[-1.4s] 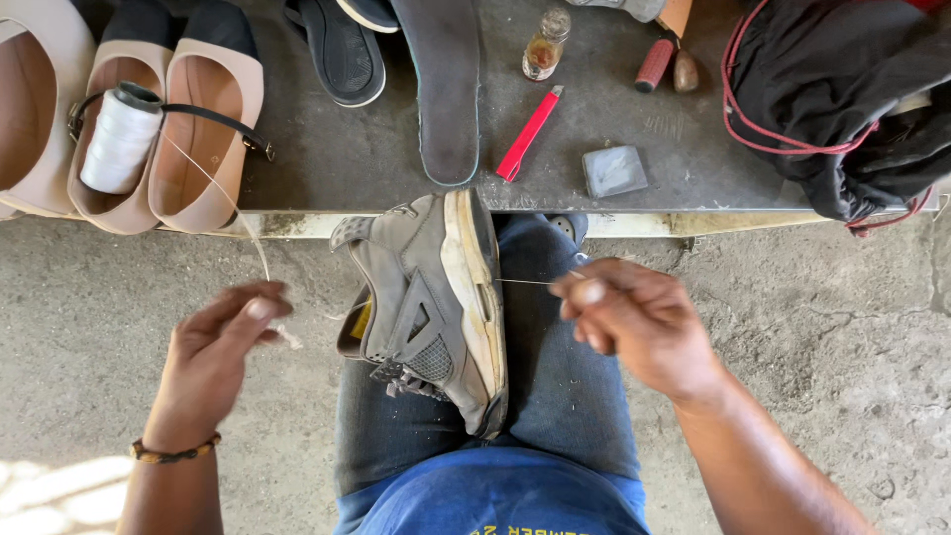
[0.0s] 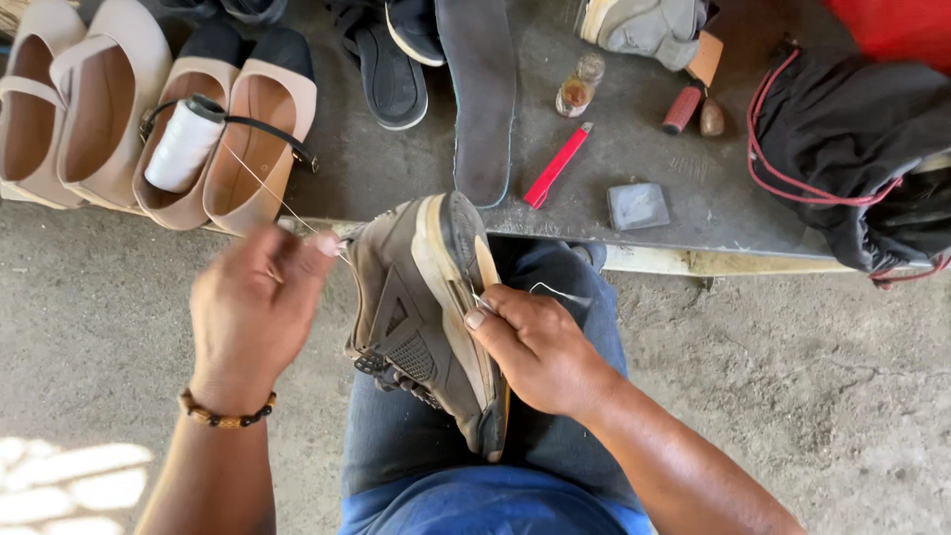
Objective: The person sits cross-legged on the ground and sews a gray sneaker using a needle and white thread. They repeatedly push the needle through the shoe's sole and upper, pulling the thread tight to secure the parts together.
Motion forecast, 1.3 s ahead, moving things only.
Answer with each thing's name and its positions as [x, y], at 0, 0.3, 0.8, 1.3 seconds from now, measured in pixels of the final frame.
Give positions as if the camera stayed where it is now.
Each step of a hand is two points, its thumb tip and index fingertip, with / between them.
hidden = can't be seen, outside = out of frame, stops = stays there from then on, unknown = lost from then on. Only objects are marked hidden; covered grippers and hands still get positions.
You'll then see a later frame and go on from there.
gray sneaker: [431, 320] [438, 342] [435, 342] [431, 322]
metal sewing needle: [481, 303] [466, 340] [478, 348] [496, 343]
white thread: [309, 227] [457, 312] [463, 306] [478, 310]
left hand: [367, 260]/[322, 286] [471, 234]/[460, 202] [467, 227]/[460, 202] [378, 256]/[364, 266]
right hand: [474, 317]/[506, 345] [462, 350]/[495, 369] [479, 354]/[506, 360] [480, 338]/[505, 349]

